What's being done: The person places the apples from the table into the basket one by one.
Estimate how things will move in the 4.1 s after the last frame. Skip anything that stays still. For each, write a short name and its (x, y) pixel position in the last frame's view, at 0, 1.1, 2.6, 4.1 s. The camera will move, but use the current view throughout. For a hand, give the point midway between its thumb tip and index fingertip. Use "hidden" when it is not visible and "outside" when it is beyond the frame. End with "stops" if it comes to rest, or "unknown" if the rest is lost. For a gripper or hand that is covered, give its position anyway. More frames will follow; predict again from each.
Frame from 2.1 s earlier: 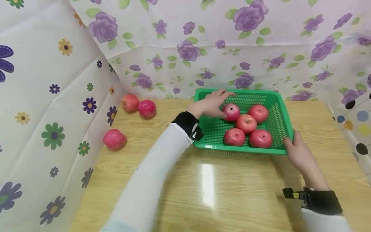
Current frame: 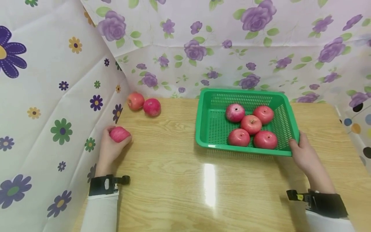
striped pink-red apple: (119, 136) (137, 121) (203, 110) (226, 117)
left hand: (123, 131) (141, 117) (206, 110) (228, 118)

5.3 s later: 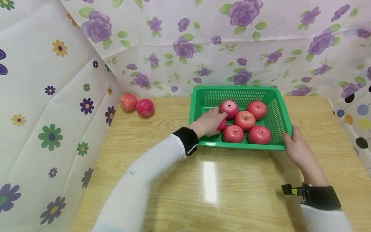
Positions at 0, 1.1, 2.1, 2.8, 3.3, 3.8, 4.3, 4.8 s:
left hand: (220, 124) (222, 125) (222, 120) (214, 111) (200, 106) (180, 108) (164, 110) (150, 103)

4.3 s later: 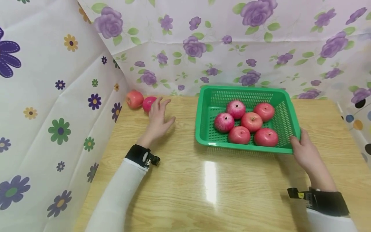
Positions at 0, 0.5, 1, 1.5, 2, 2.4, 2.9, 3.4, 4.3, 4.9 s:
deep red apple: (151, 105) (151, 105) (152, 104) (151, 104) (151, 105) (152, 106) (152, 107) (152, 106) (156, 102) (173, 95)
left hand: (171, 108) (157, 102) (157, 99) (156, 102) (156, 104) (157, 105) (157, 106) (157, 106) (160, 101) (177, 94)

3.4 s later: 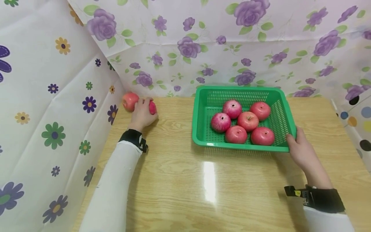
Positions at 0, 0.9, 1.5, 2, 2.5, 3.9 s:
deep red apple: (148, 108) (152, 104) (169, 96) (195, 93) (209, 98) (213, 106)
left hand: (153, 108) (156, 102) (173, 95) (202, 92) (213, 97) (214, 107)

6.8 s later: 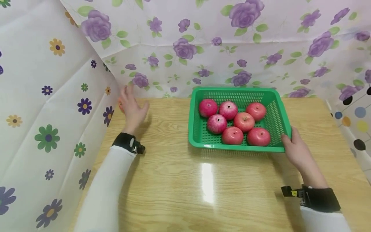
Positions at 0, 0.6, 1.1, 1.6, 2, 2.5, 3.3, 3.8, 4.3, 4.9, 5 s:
orange-red apple: (125, 103) (125, 103) (127, 102) (126, 103) (125, 103) (124, 105) (140, 98) (183, 107) (204, 122) (211, 131) (210, 131)
left hand: (140, 93) (122, 101) (126, 100) (126, 100) (125, 101) (124, 102) (142, 94) (187, 105) (209, 124) (215, 133) (214, 133)

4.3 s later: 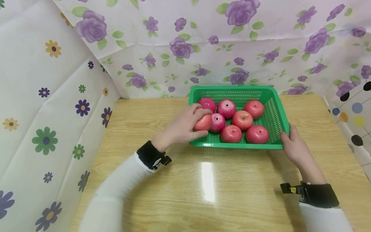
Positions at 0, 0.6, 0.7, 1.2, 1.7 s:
orange-red apple: (202, 121) (209, 130) (208, 130) (208, 132) hidden
left hand: (207, 123) (213, 132) stops

